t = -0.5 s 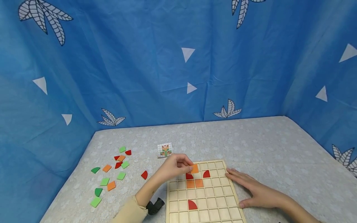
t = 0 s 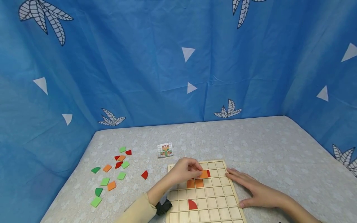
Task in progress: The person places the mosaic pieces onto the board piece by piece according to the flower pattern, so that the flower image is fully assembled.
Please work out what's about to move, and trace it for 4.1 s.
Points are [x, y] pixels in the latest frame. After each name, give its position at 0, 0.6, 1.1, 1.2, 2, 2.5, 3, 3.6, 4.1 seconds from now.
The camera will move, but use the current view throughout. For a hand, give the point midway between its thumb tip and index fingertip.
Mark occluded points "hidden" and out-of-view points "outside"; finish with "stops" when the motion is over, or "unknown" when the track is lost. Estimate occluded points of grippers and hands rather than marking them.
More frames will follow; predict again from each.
orange square tile: [204, 175] [207, 179] stops
left hand: [202, 176] [205, 179] [206, 182] [206, 183] [206, 183] [187, 176] [138, 156] [120, 165] [124, 166]

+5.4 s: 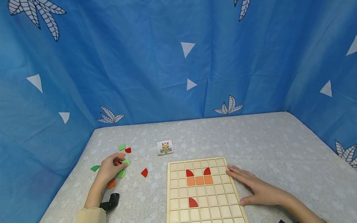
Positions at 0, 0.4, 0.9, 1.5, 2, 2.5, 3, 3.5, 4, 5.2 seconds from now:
light green square tile: [127, 162] [131, 161] [148, 158] [172, 168] [194, 187] [200, 195] [202, 199] stops
left hand: [123, 164] [128, 161] [145, 159] [169, 168] [193, 187] [199, 195] [200, 199] [201, 201] [201, 201] [170, 171]

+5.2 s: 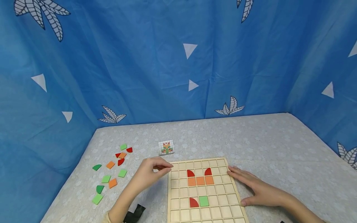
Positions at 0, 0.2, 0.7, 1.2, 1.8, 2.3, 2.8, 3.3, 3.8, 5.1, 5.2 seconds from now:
light green square tile: [123, 173] [123, 173] [123, 173] [123, 173] [123, 172] [121, 171] [122, 171] [124, 171] [131, 164] [198, 189] [202, 192]
left hand: [171, 171] [155, 165] [125, 157] [120, 169] [122, 174] [121, 175] [121, 174] [122, 170] [130, 163] [197, 188] [200, 191]

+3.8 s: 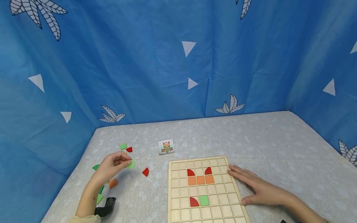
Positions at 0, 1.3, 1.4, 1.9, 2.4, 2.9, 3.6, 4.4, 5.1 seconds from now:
light green square tile: [130, 164] [198, 189] [202, 192] [205, 198] [206, 201] [206, 208] [205, 215] [206, 217] [206, 213]
left hand: [130, 163] [197, 188] [200, 191] [205, 197] [205, 201] [203, 207] [204, 216] stops

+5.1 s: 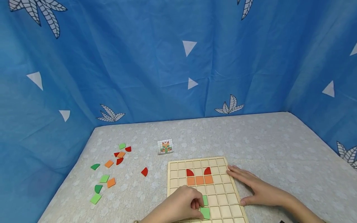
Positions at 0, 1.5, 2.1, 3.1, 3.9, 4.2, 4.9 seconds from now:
left hand: [203, 218] [207, 218] [200, 211] [103, 173] [106, 178] [106, 179] [103, 181]

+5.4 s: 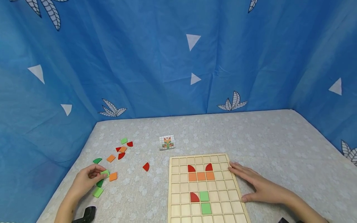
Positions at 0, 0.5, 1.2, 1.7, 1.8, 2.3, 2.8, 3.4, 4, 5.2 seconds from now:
light green square tile: [105, 173] [107, 166] [152, 170] [183, 185] [188, 189] [207, 210] [208, 219] stops
left hand: [104, 174] [104, 164] [149, 170] [181, 184] [187, 188] [205, 211] [208, 219] [207, 222] [206, 222] [160, 189]

